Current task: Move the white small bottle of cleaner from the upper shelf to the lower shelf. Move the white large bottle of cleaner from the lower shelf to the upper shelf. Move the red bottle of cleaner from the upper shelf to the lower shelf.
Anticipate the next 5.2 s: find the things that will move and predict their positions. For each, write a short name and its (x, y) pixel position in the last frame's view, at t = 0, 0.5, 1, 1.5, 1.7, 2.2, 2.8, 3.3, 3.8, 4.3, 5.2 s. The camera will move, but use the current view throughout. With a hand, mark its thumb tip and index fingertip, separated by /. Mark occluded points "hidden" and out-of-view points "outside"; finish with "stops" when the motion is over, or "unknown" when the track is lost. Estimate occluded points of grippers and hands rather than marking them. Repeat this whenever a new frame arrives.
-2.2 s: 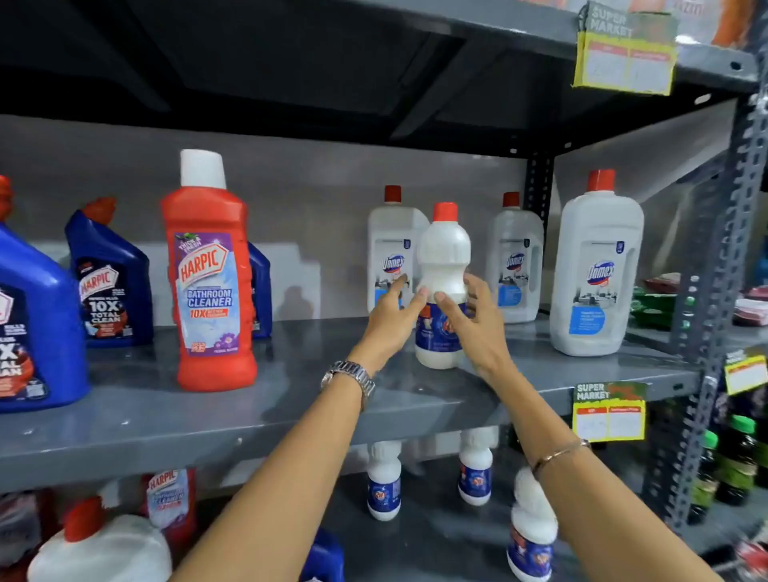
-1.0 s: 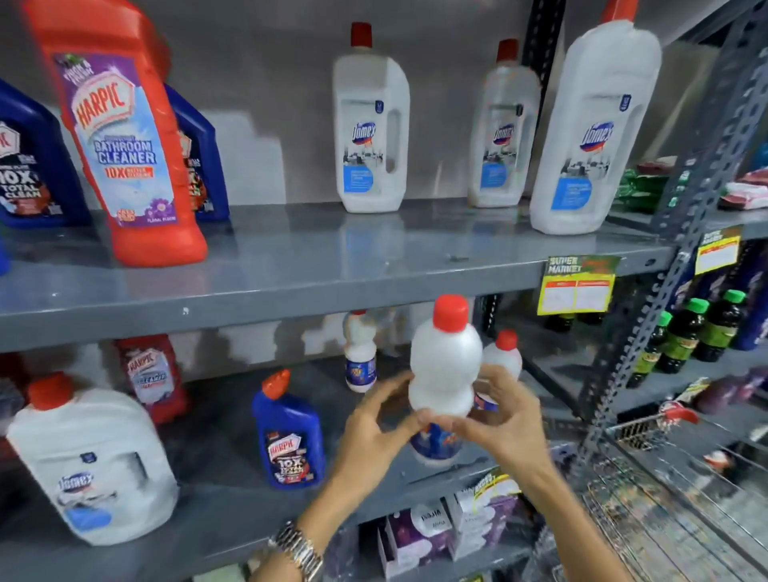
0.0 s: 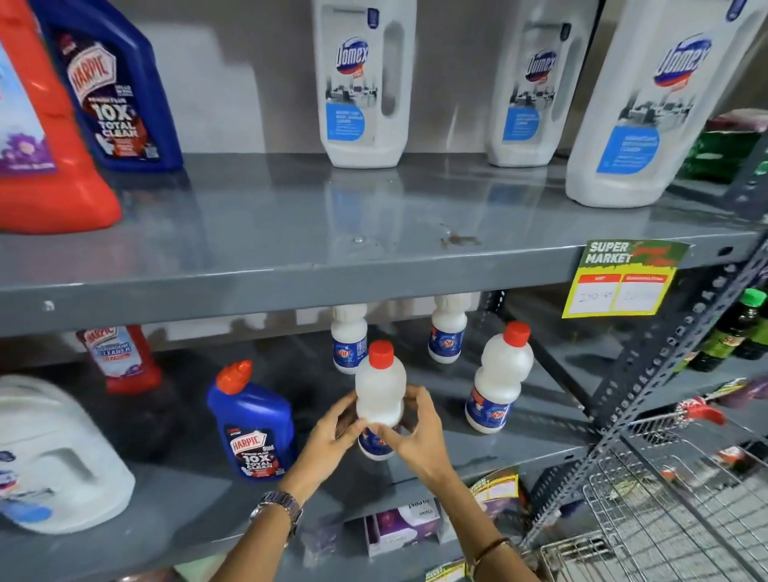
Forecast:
large white Domex bottle: (48, 456) (48, 456) (48, 456) (52, 451) (57, 463) (78, 402) outside (428, 65) (419, 80) (421, 77) (468, 89)
red Harpic bathroom cleaner bottle: (30, 120) (30, 120) (30, 120) (30, 120) (30, 120) (30, 120) (30, 120) (30, 120) (30, 120) (30, 120) outside
left hand: (365, 424)/(360, 392) (249, 499)/(255, 480) outside outside outside outside outside outside outside outside outside
right hand: (372, 428)/(396, 395) (299, 480)/(339, 439) (14, 471)/(62, 397) (17, 457)/(58, 394) (23, 476)/(59, 408) outside/(18, 317) outside outside outside outside outside

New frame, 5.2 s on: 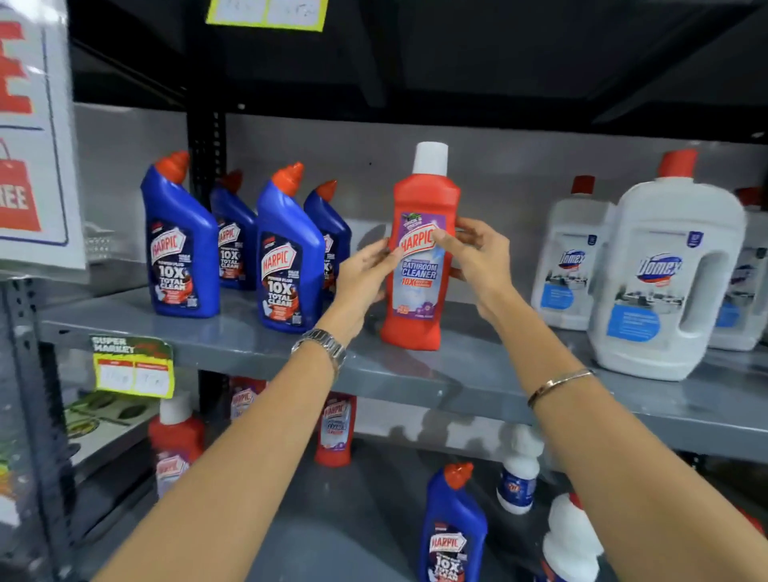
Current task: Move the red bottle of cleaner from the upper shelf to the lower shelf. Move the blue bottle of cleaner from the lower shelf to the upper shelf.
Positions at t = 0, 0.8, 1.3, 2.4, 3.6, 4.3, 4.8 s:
red Harpic bathroom cleaner bottle: (420, 252) (297, 306) (280, 486) (299, 482) (305, 478) stops
blue Harpic toilet cleaner bottle: (452, 534) (452, 534) (452, 534) (452, 534) (449, 529) (395, 468) (403, 251)
left hand: (402, 252)/(398, 242) (270, 308)/(261, 278) (262, 500)/(260, 467) (282, 497)/(279, 476) (433, 536)/(423, 505) (374, 473)/(367, 430) (377, 236)/(373, 203)
right hand: (435, 234)/(449, 224) (318, 287)/(329, 272) (295, 494)/(309, 469) (314, 486)/(330, 465) (470, 543)/(477, 507) (425, 477)/(437, 435) (439, 230)/(451, 193)

